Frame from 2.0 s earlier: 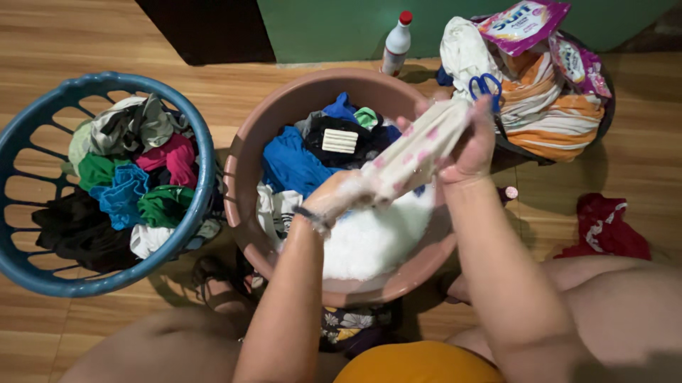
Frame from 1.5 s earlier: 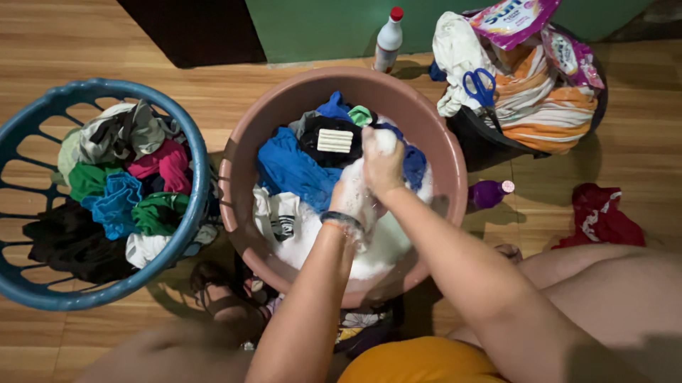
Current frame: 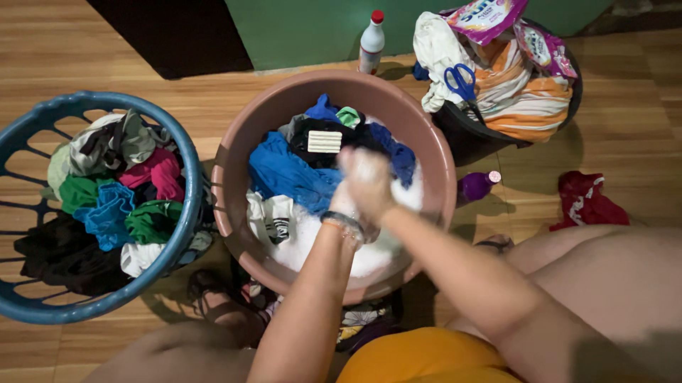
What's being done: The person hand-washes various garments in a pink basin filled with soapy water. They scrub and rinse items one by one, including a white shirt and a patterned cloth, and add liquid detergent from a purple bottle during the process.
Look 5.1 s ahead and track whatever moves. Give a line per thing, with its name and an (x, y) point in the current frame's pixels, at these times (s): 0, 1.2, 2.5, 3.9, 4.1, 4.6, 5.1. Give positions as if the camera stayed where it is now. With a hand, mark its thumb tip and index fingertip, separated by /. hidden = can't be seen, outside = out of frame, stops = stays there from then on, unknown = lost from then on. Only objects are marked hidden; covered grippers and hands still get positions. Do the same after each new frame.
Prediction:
white garment with pink hearts: (364, 181) (375, 166) (331, 162) (261, 156) stops
cerulean blue garment: (288, 173) (288, 173) (288, 173) (288, 173) (288, 173) (297, 133) (298, 151)
left hand: (368, 165)/(379, 176) (325, 137)/(339, 143) (324, 123)/(331, 121) (341, 238)/(335, 239) (333, 225)/(328, 226) (338, 200)/(330, 185) (331, 200)/(329, 189)
right hand: (344, 159)/(346, 171) (415, 104)/(391, 112) (363, 163)/(356, 157) (395, 175)/(397, 157) (396, 184)/(397, 177) (330, 153)/(326, 131) (324, 151)/(330, 140)

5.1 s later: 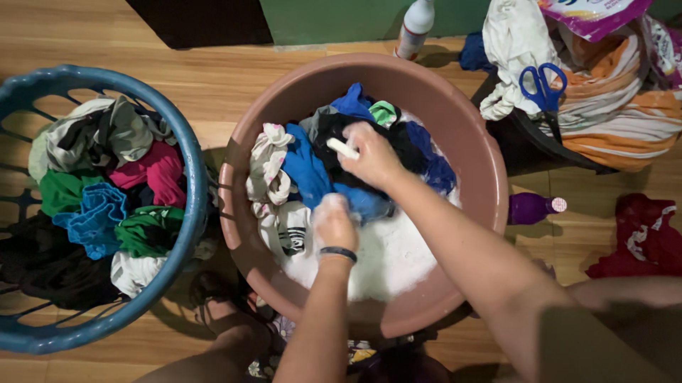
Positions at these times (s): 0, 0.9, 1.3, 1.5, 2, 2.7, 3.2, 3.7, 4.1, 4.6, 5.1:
white ridged soap bar: (342, 148) (291, 125) stops
cerulean blue garment: (320, 181) (314, 181) (302, 181) (307, 181) (298, 195) stops
black garment: (357, 144) (357, 144) (353, 160) (360, 196) (399, 240) (375, 248) (389, 248) (477, 295) (497, 316) (433, 293) (430, 276)
left hand: (346, 213)/(344, 199) (312, 189)/(303, 200) (292, 189)/(267, 190) (311, 196)/(279, 185) (382, 251)/(377, 241) (358, 275)/(352, 272) (362, 256)/(360, 258) (402, 201)/(397, 202) (372, 183)/(351, 160) (352, 196)/(364, 193) (391, 175)/(387, 186)
right hand: (343, 157)/(351, 144) (361, 179)/(364, 177) (369, 171)/(378, 125) (382, 212)/(386, 196) (392, 288)/(379, 244) (395, 263)/(401, 264) (405, 249)/(386, 228) (436, 222)/(427, 214) (422, 201)/(428, 192) (411, 244)/(418, 240) (397, 211)/(402, 193)

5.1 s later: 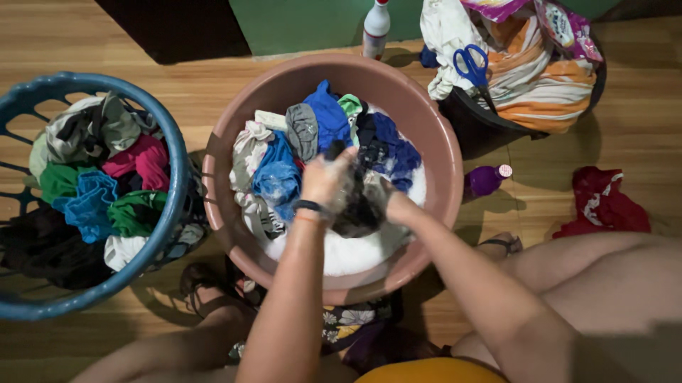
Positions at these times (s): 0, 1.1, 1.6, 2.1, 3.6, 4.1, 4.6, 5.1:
black garment: (354, 197) (357, 199) (359, 184) (377, 196) (354, 216) (357, 215) (348, 222) (339, 229)
left hand: (352, 152)/(350, 163) (342, 192)/(335, 182) (370, 164)/(369, 164) (399, 185)/(398, 188) (307, 213)/(321, 221) (363, 233)/(350, 221) (361, 236)/(351, 230) (354, 244)/(348, 233)
right hand: (369, 193)/(375, 179) (366, 167)/(375, 165) (366, 163)/(352, 168) (386, 172)/(406, 180) (418, 175)/(423, 165) (359, 234)/(371, 216) (381, 249)/(383, 249) (378, 236)/(374, 229)

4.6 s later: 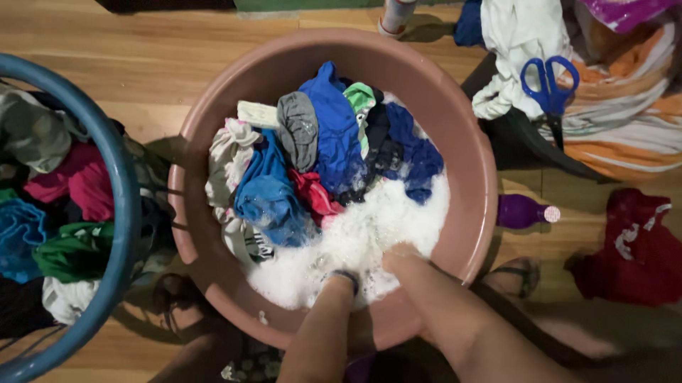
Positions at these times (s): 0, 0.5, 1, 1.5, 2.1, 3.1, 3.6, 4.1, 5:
black garment: (355, 233) (344, 240) (378, 245) (367, 249) (394, 272) (401, 280) (361, 234) (366, 232) (346, 221)
left hand: (368, 246)/(356, 235) (361, 261)/(354, 246) (383, 283)/(378, 257) (358, 217)/(370, 227) (417, 260)/(419, 257) (419, 244)/(417, 255) (279, 223)/(289, 225) (361, 259)/(349, 247) (366, 250)/(353, 255)
right hand: (390, 260)/(391, 258) (390, 252)/(385, 241) (389, 230)/(379, 221) (373, 223)/(369, 214) (362, 217)/(349, 214) (391, 230)/(375, 230) (446, 202)/(449, 196) (362, 273)/(372, 227) (389, 262)/(384, 239)

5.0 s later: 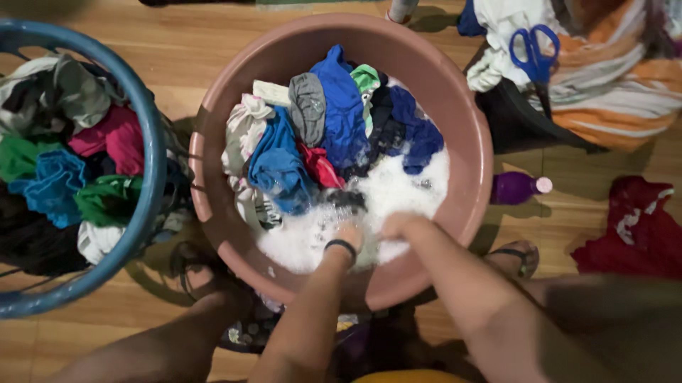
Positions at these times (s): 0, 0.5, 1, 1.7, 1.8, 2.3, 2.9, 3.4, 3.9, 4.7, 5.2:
black garment: (346, 201) (366, 191) (340, 200) (350, 199) (361, 194) (358, 194) (357, 189) (363, 191) (377, 191) (373, 194) (357, 188)
left hand: (364, 227)/(352, 233) (329, 154)/(348, 156) (315, 161)/(345, 160) (336, 166)/(349, 169) (359, 167)/(368, 173) (371, 197)/(374, 187) (339, 164)/(362, 160) (354, 181)/(370, 178) (364, 158)/(380, 165) (338, 161)/(358, 169) (343, 169)/(355, 174)
right hand: (386, 241)/(382, 221) (391, 206)/(382, 178) (337, 200)/(342, 174) (344, 189)/(346, 181) (377, 161)/(377, 159) (380, 207)/(384, 162) (334, 186)/(347, 174) (357, 168)/(370, 176) (394, 154)/(410, 141) (328, 186)/(332, 185) (341, 179)/(350, 188)

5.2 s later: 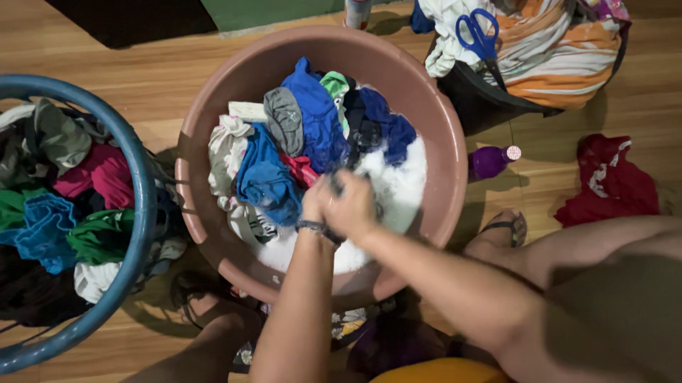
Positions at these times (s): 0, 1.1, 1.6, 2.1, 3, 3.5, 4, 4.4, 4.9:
black garment: (341, 189) (364, 176) (365, 206) (364, 194) (307, 182) (324, 193) (351, 192) (345, 208) (339, 219)
left hand: (327, 176)/(338, 179) (329, 146)/(342, 150) (346, 169)/(357, 171) (358, 170)/(372, 170) (314, 167)/(329, 167) (325, 181)/(339, 181) (323, 167)/(339, 179) (356, 251)/(345, 250) (355, 262)/(341, 262)
right hand: (322, 181)/(333, 188) (360, 124)/(355, 119) (338, 142)/(345, 154) (337, 109)/(348, 118) (315, 177)/(313, 174) (329, 176)/(334, 181) (383, 171)/(398, 176) (364, 254)/(359, 208) (383, 248)/(378, 225)

